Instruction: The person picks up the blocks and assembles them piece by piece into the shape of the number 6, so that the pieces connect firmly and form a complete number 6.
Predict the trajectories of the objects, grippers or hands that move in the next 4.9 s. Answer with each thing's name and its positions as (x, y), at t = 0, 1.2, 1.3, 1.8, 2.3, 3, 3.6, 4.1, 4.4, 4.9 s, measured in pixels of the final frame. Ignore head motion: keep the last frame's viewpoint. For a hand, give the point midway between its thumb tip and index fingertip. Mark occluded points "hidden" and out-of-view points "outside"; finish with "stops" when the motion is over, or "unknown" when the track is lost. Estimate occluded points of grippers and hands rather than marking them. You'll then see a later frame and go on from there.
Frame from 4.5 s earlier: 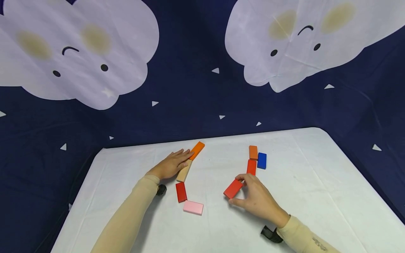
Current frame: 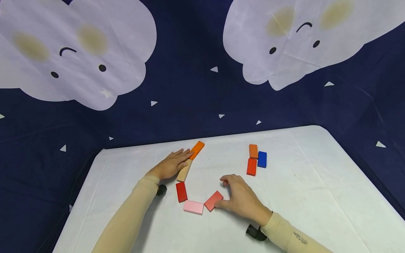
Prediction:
bright red block: (252, 167) (252, 167) (252, 167) (252, 167) (251, 166) (251, 167) (251, 165) (248, 164) (245, 165) (239, 167)
right hand: (218, 192) (251, 158) (253, 157) (254, 160) (250, 165) (249, 168) (250, 166) (247, 165) (244, 165) (237, 168)

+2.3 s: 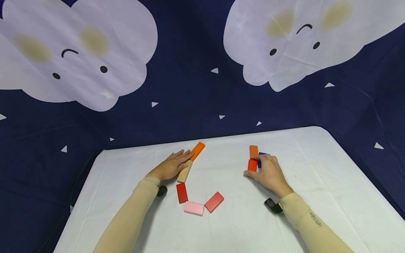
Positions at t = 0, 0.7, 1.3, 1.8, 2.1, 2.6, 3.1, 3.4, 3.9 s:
bright red block: (252, 167) (252, 168) (252, 166) (249, 165) (246, 166) (239, 168) (232, 171) (229, 173) (225, 176)
right hand: (251, 165) (250, 169) (251, 167) (248, 166) (244, 166) (238, 169) (230, 172) (227, 174) (222, 177)

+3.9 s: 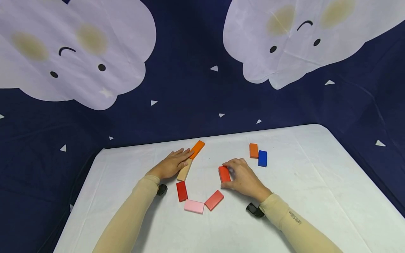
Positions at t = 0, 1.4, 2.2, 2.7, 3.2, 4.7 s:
bright red block: (225, 175) hidden (219, 182) stops

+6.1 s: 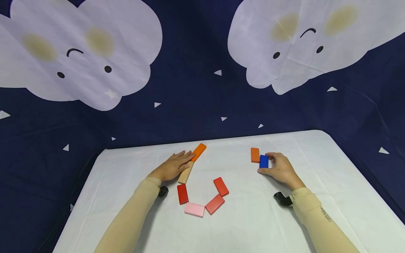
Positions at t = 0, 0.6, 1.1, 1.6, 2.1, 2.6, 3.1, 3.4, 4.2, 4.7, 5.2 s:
blue block: (264, 162) (265, 160) (258, 159) (248, 159) (238, 161) (230, 163) (223, 164) (220, 165) (214, 168) stops
right hand: (263, 162) (264, 160) (257, 159) (247, 159) (237, 161) (229, 164) (222, 164) (219, 165) (212, 168) stops

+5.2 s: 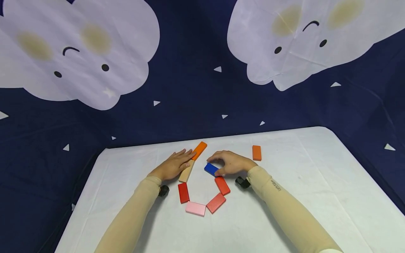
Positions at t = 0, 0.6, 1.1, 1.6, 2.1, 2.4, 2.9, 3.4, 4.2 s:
right hand: (212, 168) (214, 168) (215, 169) (215, 170) (217, 167) (226, 156) (247, 148) (258, 146) (257, 152)

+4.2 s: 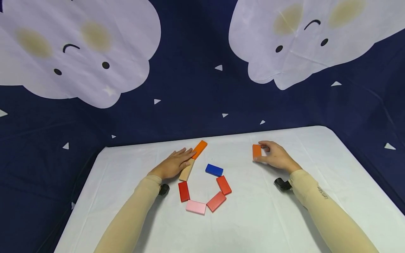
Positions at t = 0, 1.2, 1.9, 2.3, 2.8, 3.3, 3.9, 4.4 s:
orange block: (257, 152) (255, 150) (239, 152) (232, 154) (220, 155) (209, 161) (200, 170) (198, 176)
right hand: (257, 151) (255, 150) (239, 152) (231, 154) (219, 157) (207, 163) (199, 171) (197, 178)

